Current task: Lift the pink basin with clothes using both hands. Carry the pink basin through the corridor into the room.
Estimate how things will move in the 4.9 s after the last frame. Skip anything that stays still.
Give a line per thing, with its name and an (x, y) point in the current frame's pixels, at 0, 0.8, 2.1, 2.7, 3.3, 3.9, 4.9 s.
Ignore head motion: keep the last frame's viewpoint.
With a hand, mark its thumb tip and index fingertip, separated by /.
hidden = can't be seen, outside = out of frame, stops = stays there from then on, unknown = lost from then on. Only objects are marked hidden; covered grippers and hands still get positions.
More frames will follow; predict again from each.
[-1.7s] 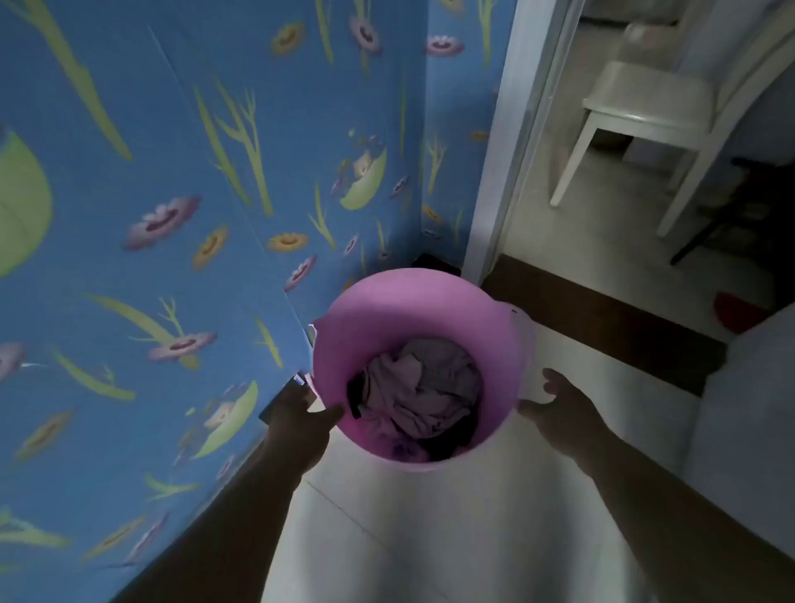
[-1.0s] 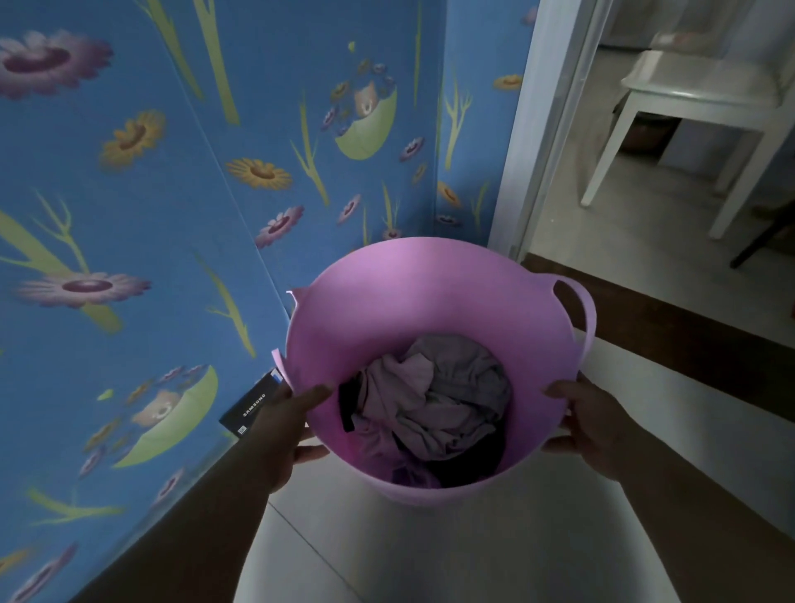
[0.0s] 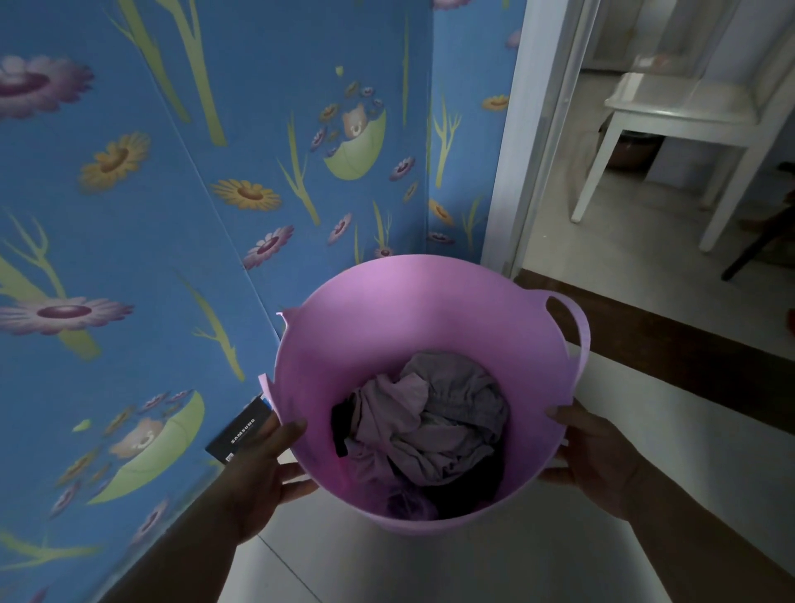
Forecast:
pink plastic basin with clothes: (422, 393) (424, 394) (433, 383) (447, 338) (495, 223) hidden hidden
left hand: (306, 423)/(309, 404) (304, 432)/(306, 407) (308, 414)/(320, 388) (309, 344)/(323, 329) (272, 220)/(295, 210) unknown
right hand: (544, 414)/(531, 389) (551, 422)/(539, 389) (564, 407)/(543, 381) (596, 352)/(570, 337) (765, 211)/(682, 241) unknown

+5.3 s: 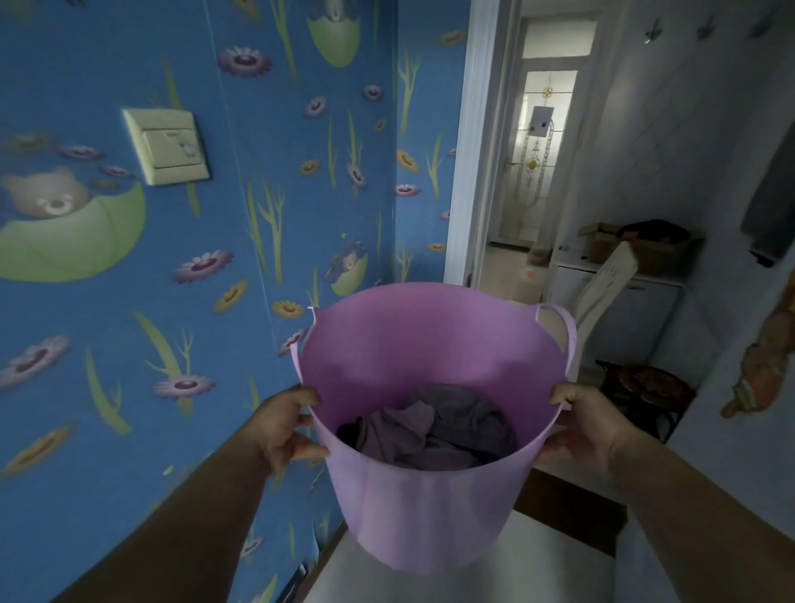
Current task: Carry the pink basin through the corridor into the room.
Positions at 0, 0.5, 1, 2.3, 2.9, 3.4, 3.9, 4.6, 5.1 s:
pink plastic basin with clothes: (432, 418) (445, 431) (417, 503) hidden hidden hidden hidden hidden hidden
left hand: (320, 407)/(330, 401) (314, 441)/(321, 432) (246, 558)/(243, 527) unknown
right hand: (543, 408)/(531, 396) (559, 408)/(542, 404) (543, 451)/(522, 444) unknown

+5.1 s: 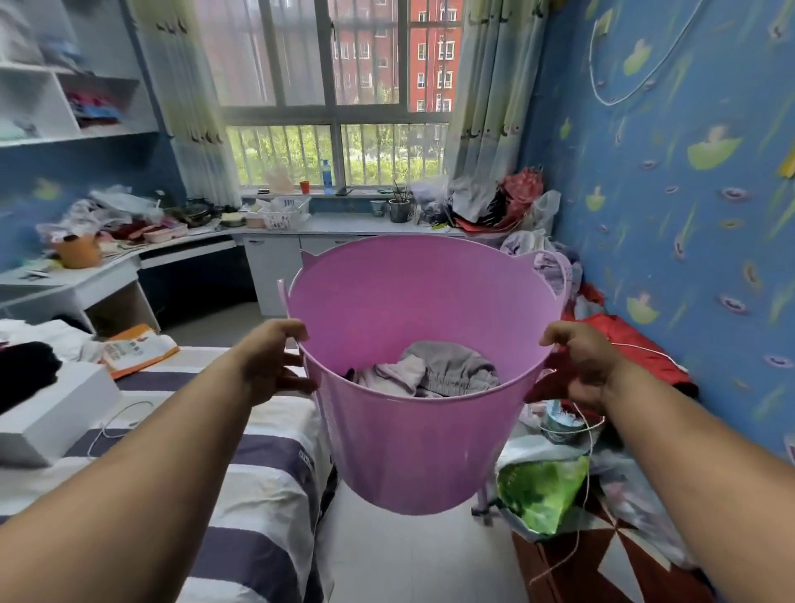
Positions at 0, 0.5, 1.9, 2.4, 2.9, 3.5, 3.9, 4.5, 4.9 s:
pink plastic basin with clothes: (422, 366) (446, 302) (371, 230) (363, 209) (330, 209) (291, 195) (291, 190) (284, 196) (264, 203)
left hand: (307, 345)/(317, 348) (349, 294)/(354, 297) (316, 224)/(317, 230) (315, 210)/(317, 215) (288, 211)/(289, 216) (252, 197)/(250, 201) (261, 194)/(259, 196) (260, 199)/(255, 201) (239, 212)/(236, 214)
right hand: (538, 350)/(524, 348) (536, 286)/(522, 288) (420, 218)/(416, 224) (404, 198)/(399, 202) (366, 194)/(362, 197) (323, 183)/(316, 186) (317, 178)/(308, 182) (305, 184)/(296, 187) (286, 192)/(278, 194)

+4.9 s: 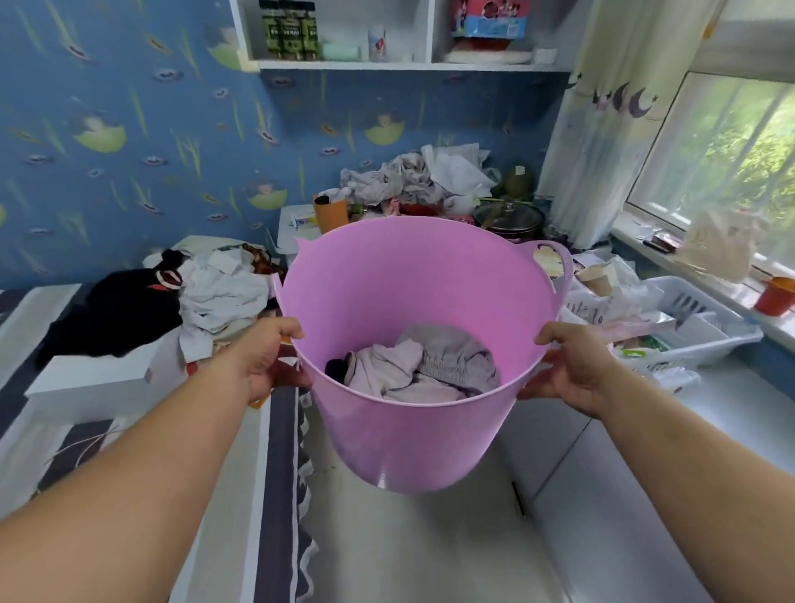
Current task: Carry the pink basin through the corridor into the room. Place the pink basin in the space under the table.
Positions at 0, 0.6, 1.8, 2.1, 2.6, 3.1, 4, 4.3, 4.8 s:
pink plastic basin with clothes: (417, 346) (392, 323) (407, 319) (405, 323) (404, 327) (419, 342) (430, 336) stops
left hand: (304, 338)/(309, 335) (299, 323)/(306, 320) (347, 339)/(350, 332) (349, 344)/(353, 336) (354, 341)/(356, 336) (376, 354)/(379, 344) (394, 347)/(394, 338) stops
right hand: (534, 350)/(520, 333) (486, 329)/(477, 321) (468, 333)/(459, 323) (458, 336)/(452, 326) (447, 339)/(446, 332) (459, 355)/(457, 350) (465, 345)/(464, 339) (464, 341)/(462, 336) (462, 338)/(460, 334)

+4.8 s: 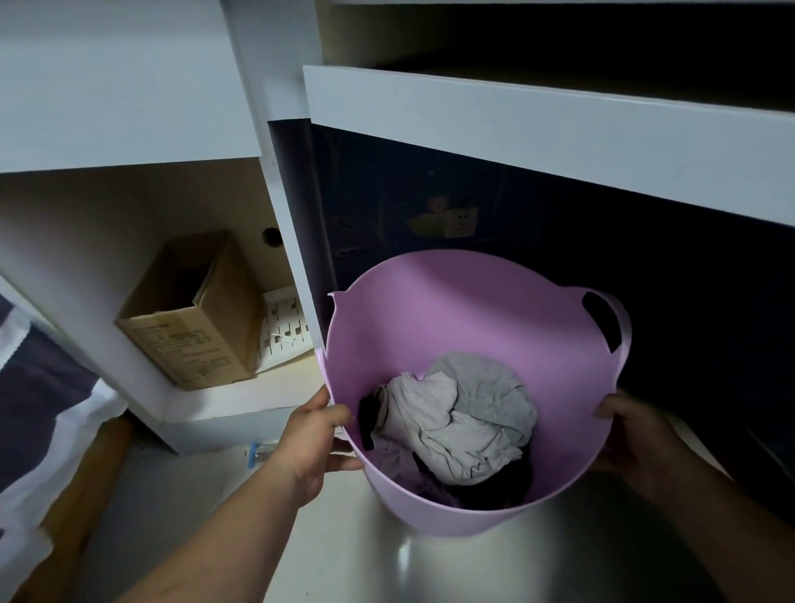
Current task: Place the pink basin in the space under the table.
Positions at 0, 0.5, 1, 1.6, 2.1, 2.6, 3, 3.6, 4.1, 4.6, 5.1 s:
pink plastic basin with clothes: (470, 390) (469, 379) (461, 375) (462, 367) (453, 346) (448, 334) (446, 330) stops
left hand: (347, 426)/(356, 388) (353, 412)/(358, 379) (345, 398)/(355, 374) (360, 401)/(367, 377) (363, 372)/(367, 352) (364, 350)/(368, 340) (369, 348)/(373, 338) (366, 339)/(368, 331) (365, 341)/(369, 333) (366, 341)/(370, 333) (366, 337)/(360, 330)
right hand: (594, 419)/(574, 394) (585, 403)/(566, 380) (576, 399)/(564, 388) (566, 402)/(556, 380) (551, 366)/(544, 346) (541, 351)/(535, 335) (540, 344)/(532, 333) (536, 339)/(529, 330) (536, 339)/(532, 326) stops

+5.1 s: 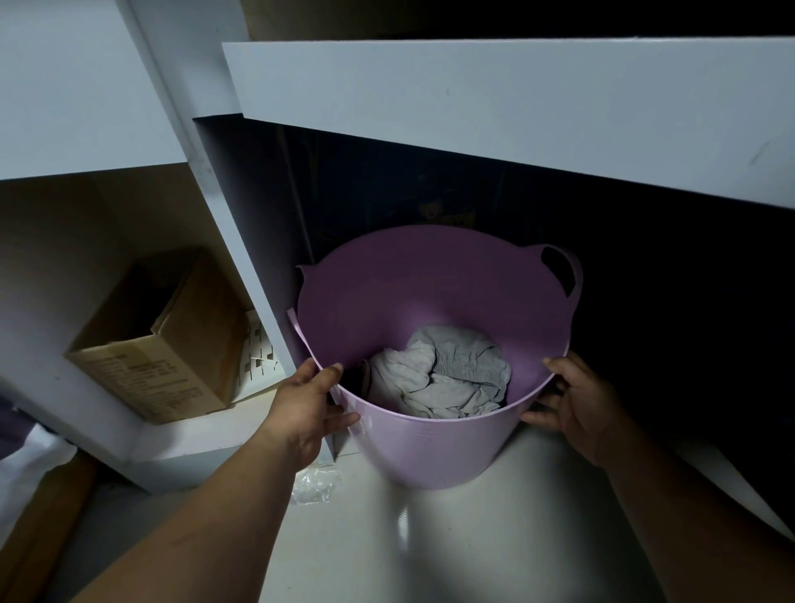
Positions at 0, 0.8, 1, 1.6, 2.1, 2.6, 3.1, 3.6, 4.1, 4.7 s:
left hand: (342, 368)/(338, 357) (341, 363)/(338, 354) (341, 364)/(342, 353) (338, 364)/(337, 353) (341, 358)/(343, 351) (340, 351)/(335, 344) stops
right hand: (541, 362)/(536, 346) (538, 359)/(533, 344) (538, 357)/(532, 345) (535, 355)/(528, 343) (535, 354)/(529, 344) stops

